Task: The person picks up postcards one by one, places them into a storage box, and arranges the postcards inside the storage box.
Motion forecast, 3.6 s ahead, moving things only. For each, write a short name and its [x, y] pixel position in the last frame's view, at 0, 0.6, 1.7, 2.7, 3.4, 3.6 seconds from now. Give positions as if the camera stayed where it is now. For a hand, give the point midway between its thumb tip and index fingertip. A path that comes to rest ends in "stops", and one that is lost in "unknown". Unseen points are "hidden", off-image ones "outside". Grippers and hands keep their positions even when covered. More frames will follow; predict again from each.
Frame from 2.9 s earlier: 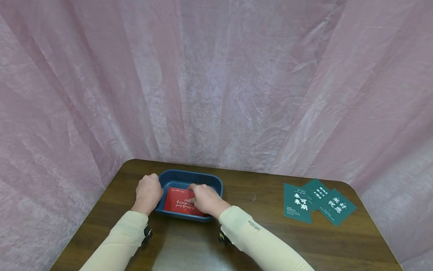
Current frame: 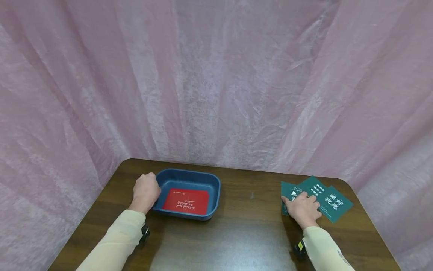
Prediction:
green postcard reading 未来可期: [294, 200] [280, 201] [276, 199] [270, 193] [261, 179] [257, 173]
right hand: [290, 197] [285, 200] [275, 200] [274, 188] [265, 174] [260, 169]

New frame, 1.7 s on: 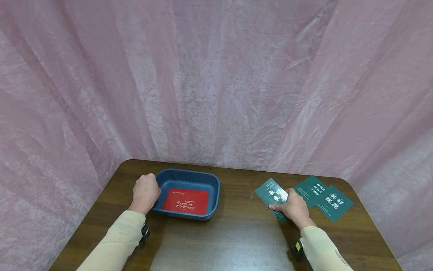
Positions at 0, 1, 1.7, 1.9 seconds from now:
green postcard reading 未来可期: [275, 199] [270, 193] [261, 179] [256, 173]
right hand: [275, 200] [274, 187] [265, 174] [260, 169]

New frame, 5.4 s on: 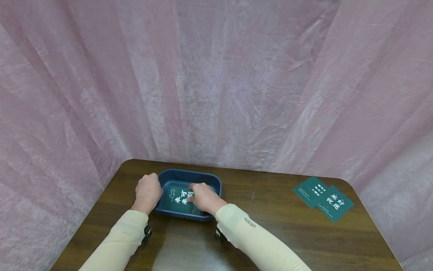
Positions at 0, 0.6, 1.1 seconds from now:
right hand: [186, 194] [187, 196] [198, 181]

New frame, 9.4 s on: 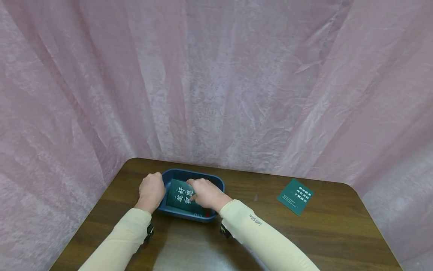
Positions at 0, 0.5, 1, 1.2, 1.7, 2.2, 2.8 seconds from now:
green postcard reading 美好祝愿: [185, 195] [186, 201] [186, 201] [186, 201] [186, 204] stops
right hand: [186, 190] [186, 196] [186, 196] [187, 197] [187, 195] [200, 180] [244, 162]

